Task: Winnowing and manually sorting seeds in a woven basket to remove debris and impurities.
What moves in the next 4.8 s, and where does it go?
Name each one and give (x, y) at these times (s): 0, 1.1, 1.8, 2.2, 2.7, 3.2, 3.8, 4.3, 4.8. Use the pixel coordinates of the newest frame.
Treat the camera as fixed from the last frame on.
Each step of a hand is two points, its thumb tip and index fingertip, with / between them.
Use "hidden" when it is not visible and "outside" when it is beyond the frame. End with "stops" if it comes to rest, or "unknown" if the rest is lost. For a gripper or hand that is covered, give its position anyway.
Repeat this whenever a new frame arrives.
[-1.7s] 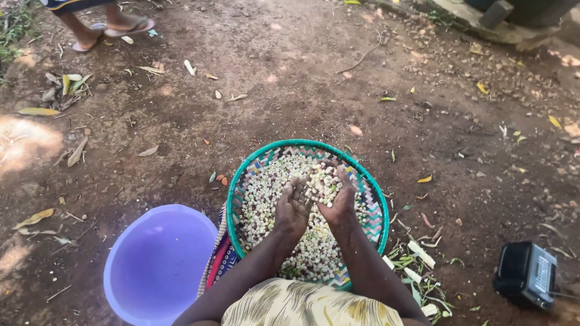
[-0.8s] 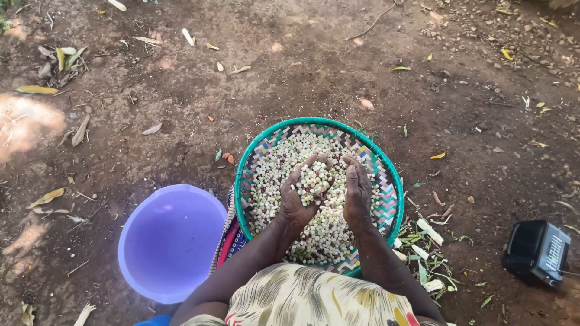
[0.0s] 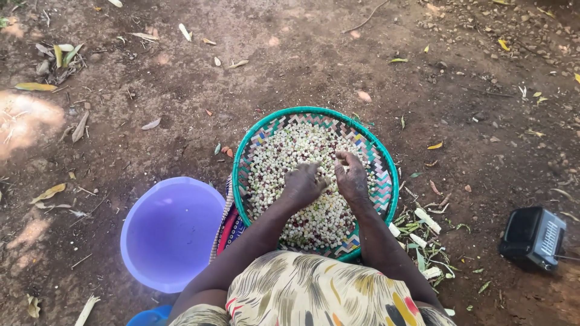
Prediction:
handful of maize and beans: hidden hidden (333, 170) (306, 174) (231, 190) (166, 233) (187, 219) stops
handful of maize and beans: hidden hidden hidden hidden hidden hidden hidden (332, 193) (344, 180)
left hand: (324, 182)/(318, 168) (296, 157)/(303, 158) (295, 161)/(313, 150) (292, 160)/(310, 149) (220, 180)/(233, 162) (150, 237)/(156, 223) (295, 225)/(293, 187) (323, 199)/(331, 174) (303, 173)/(318, 164)
right hand: (338, 163)/(337, 154) (315, 191)/(314, 185) (372, 157)/(352, 142) (369, 160)/(351, 139) (325, 181)/(328, 171) (323, 182)/(325, 173) (302, 209)/(308, 186) (327, 185)/(324, 179) (374, 165)/(358, 157)

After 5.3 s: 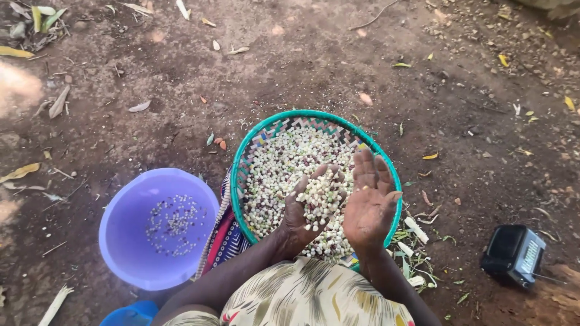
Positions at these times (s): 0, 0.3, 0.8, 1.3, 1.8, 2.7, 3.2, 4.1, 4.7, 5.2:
handful of maize and beans: (320, 197) (311, 198) (220, 208) (184, 234) hidden hidden hidden hidden hidden hidden
left hand: (303, 176)/(323, 167) (292, 177)/(314, 167) (195, 197)/(210, 176) (172, 224)/(170, 221) (292, 218)/(292, 182) (283, 223)/(281, 196) (281, 223)/(280, 196) (279, 225)/(279, 196) (293, 236)/(295, 193) (311, 221)/(313, 199)
right hand: (400, 194)/(380, 155) (341, 183)/(348, 167) (336, 190)/(343, 173) (325, 189)/(328, 178) (308, 221)/(316, 194) (319, 219)/(315, 208) (319, 215)/(315, 206) (408, 273)/(417, 274) (361, 222)/(370, 200) (319, 219)/(315, 197)

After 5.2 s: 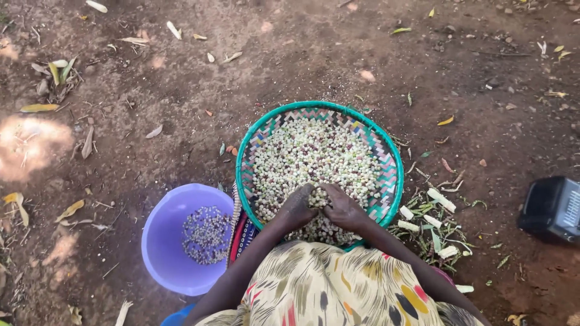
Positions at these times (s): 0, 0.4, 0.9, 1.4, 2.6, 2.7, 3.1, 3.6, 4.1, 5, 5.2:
handful of maize and beans: (318, 197) (344, 191) (341, 182) (315, 184) (198, 243) (210, 246) hidden hidden hidden hidden hidden
handful of maize and beans: hidden hidden hidden hidden hidden hidden hidden hidden (328, 198) (340, 182) (325, 185)
left hand: (319, 212)/(318, 189) (343, 194)/(353, 174) (304, 175)/(320, 167) (294, 169)/(312, 159) (177, 244)/(191, 233) (185, 241)/(192, 235) (267, 200)/(263, 180) (305, 234)/(301, 191) (320, 205)/(322, 181) (308, 180)/(320, 180) (307, 174)/(320, 176)
right hand: (326, 208)/(320, 187) (340, 181)/(329, 176) (343, 189)/(341, 162) (370, 172)/(348, 152) (339, 195)/(336, 185) (338, 196)/(336, 185) (336, 195)/(336, 186) (322, 234)/(319, 196) (328, 191)/(327, 180) (360, 164)/(345, 163) (355, 164)/(331, 162)

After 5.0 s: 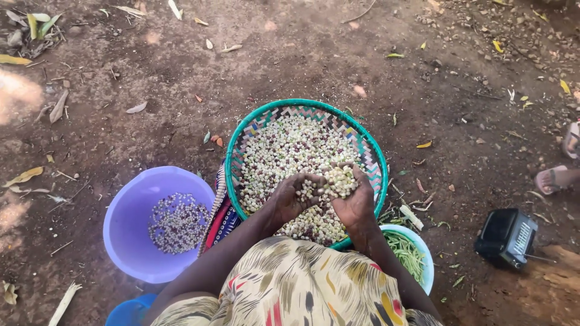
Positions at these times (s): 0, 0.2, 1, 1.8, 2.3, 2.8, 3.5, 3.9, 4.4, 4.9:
handful of maize and beans: (335, 183) (322, 183) (300, 179) (317, 204) (324, 182) (289, 181) (172, 227) hidden hidden hidden
handful of maize and beans: hidden hidden hidden hidden hidden hidden hidden hidden (305, 204) (337, 192)
left hand: (304, 176)/(316, 178) (304, 170)/(315, 175) (284, 162)/(306, 151) (320, 198)/(329, 198) (298, 167)/(312, 167) (280, 165)/(293, 163) (157, 214)/(146, 220) (278, 209)/(282, 179) (294, 214)/(298, 200) (317, 179)/(320, 168)
right hand: (359, 168)/(345, 165) (356, 166)/(334, 161) (324, 191)/(322, 185) (312, 212)/(308, 188) (343, 170)/(328, 169) (317, 198)/(318, 187) (300, 196)/(305, 175) (295, 225)/(293, 198) (313, 199)/(311, 195) (349, 180)/(338, 177)

